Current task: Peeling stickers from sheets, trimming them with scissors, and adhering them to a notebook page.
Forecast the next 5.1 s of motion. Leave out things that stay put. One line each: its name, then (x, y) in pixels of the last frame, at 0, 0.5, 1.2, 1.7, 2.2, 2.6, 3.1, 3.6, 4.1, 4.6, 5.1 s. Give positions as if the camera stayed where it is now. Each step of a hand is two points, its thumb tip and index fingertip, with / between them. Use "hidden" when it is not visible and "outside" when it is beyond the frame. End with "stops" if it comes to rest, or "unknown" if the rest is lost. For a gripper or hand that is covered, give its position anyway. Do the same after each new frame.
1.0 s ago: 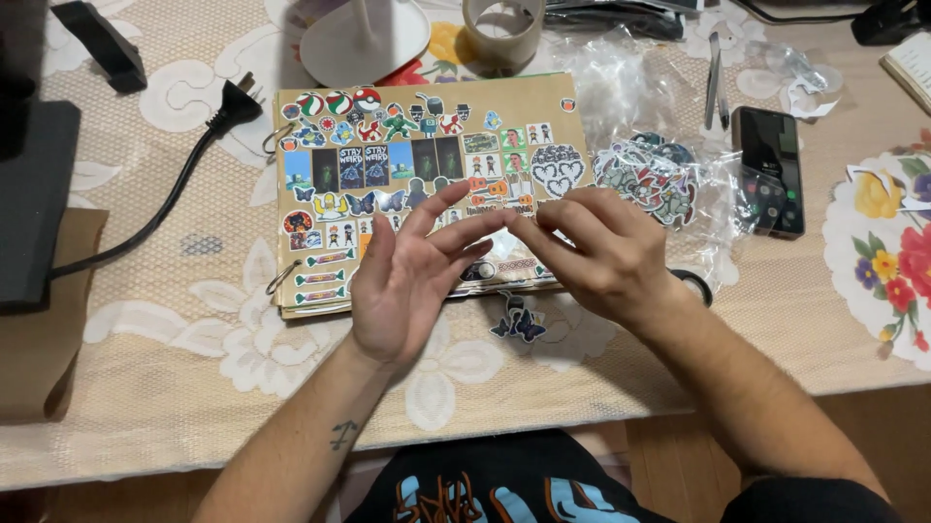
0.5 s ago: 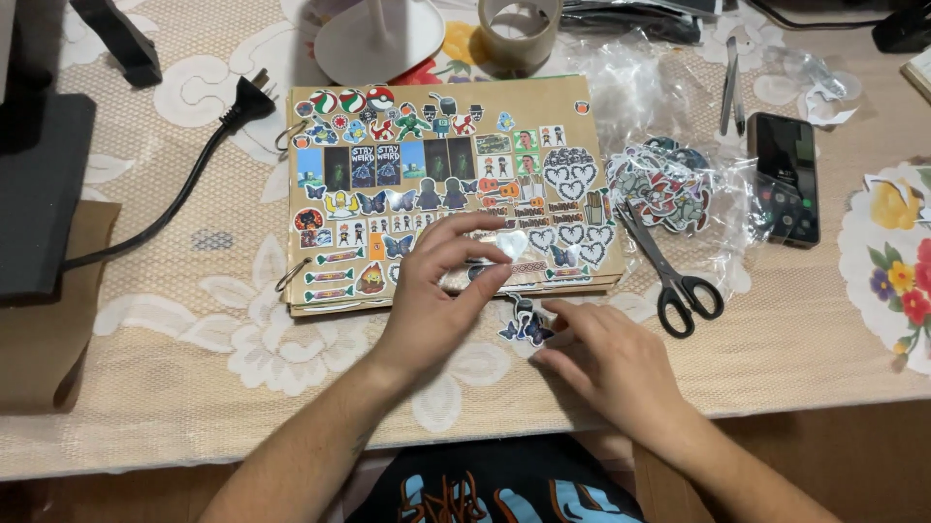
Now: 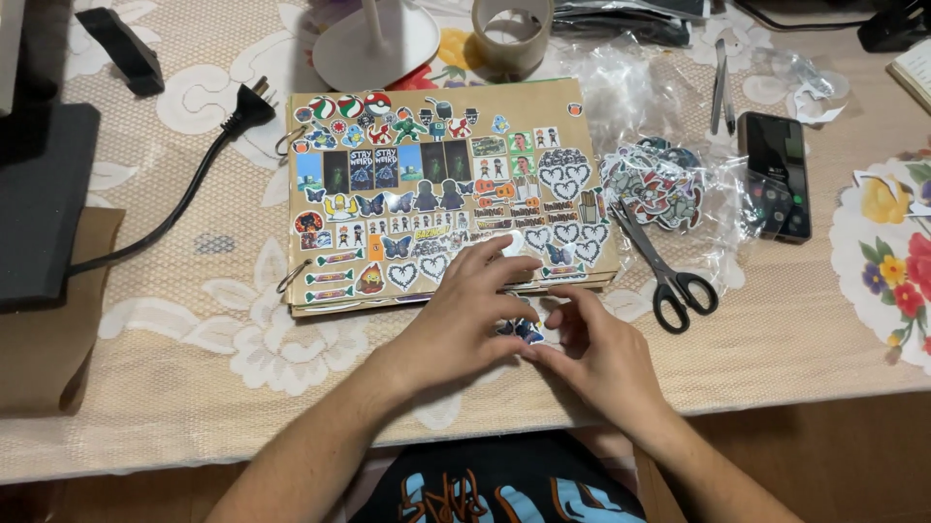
dark blue butterfly sticker: (528, 331) (527, 334) (548, 331) (550, 334) (562, 351) (557, 343) (558, 350) (525, 121) (473, 123) (532, 117) (524, 298)
left hand: (532, 352)/(534, 321) (519, 339)/(531, 320) (545, 346)/(543, 344) (536, 378)/(553, 357) (539, 376)/(548, 364) (538, 365)/(544, 360) (544, 354)/(543, 353) (556, 344)/(530, 334) (548, 344)/(529, 337) (526, 288)/(505, 268) (505, 300)/(514, 291)
right hand: (535, 353)/(551, 291) (533, 351)/(552, 294) (555, 341)/(565, 332) (578, 348)/(573, 341) (583, 356)/(587, 346) (576, 351)/(572, 344) (578, 353)/(578, 345) (543, 122)/(555, 90) (487, 113)/(485, 87) (550, 120)/(572, 109) (553, 322)/(546, 307)

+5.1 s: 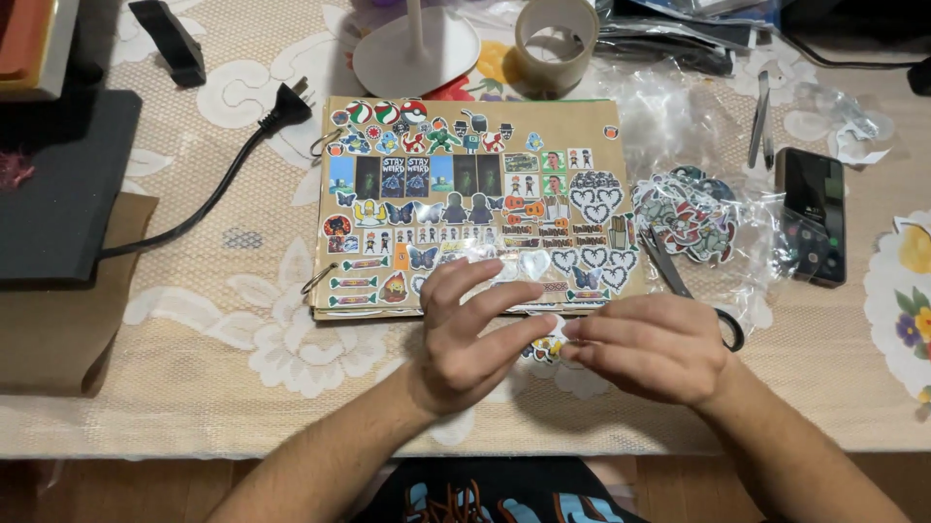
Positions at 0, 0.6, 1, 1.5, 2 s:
dark blue butterfly sticker: (559, 330) (398, 186) (397, 186) (399, 187) (320, 166)
small light blue character sticker: (534, 141) hidden hidden hidden (503, 133)
left hand: (537, 328)/(548, 320) (386, 198)/(390, 189) (384, 194)/(387, 182) (383, 197)/(389, 187) (311, 171)/(317, 162)
right hand: (586, 356)/(580, 340) (505, 140)/(507, 127) (503, 150)/(508, 131) (514, 125)/(516, 128) (510, 133)/(521, 139)

